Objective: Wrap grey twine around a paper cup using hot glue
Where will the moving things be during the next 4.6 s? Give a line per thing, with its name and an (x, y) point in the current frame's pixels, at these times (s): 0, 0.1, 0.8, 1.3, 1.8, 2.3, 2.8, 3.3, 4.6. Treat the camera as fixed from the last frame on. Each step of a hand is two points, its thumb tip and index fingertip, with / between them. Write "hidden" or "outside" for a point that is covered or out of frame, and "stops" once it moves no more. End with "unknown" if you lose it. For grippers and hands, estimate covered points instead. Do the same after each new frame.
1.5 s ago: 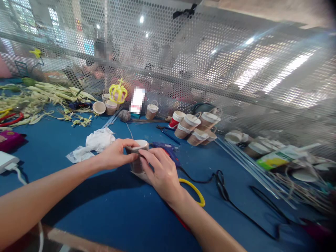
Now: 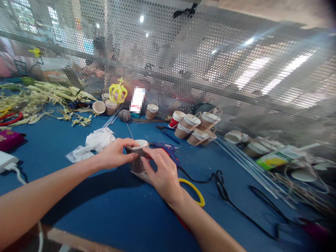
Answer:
paper cup wrapped in grey twine: (139, 157) (138, 157) (146, 155) (146, 167) (146, 169) (145, 172) (143, 173) (144, 173) (140, 183)
left hand: (139, 155)/(143, 154) (139, 155)/(142, 154) (137, 155)/(138, 154) (142, 164)/(142, 163) (142, 167)/(141, 168) (143, 168)/(141, 170) (143, 166)/(142, 166) (143, 169)/(141, 169) (144, 170)/(139, 174)
right hand: (145, 158)/(141, 150) (144, 159)/(140, 150) (157, 145)/(156, 152) (149, 160)/(147, 152) (156, 161)/(157, 160) (162, 162)/(161, 165) (162, 162)/(158, 162) (160, 162)/(156, 160) (158, 165)/(150, 164)

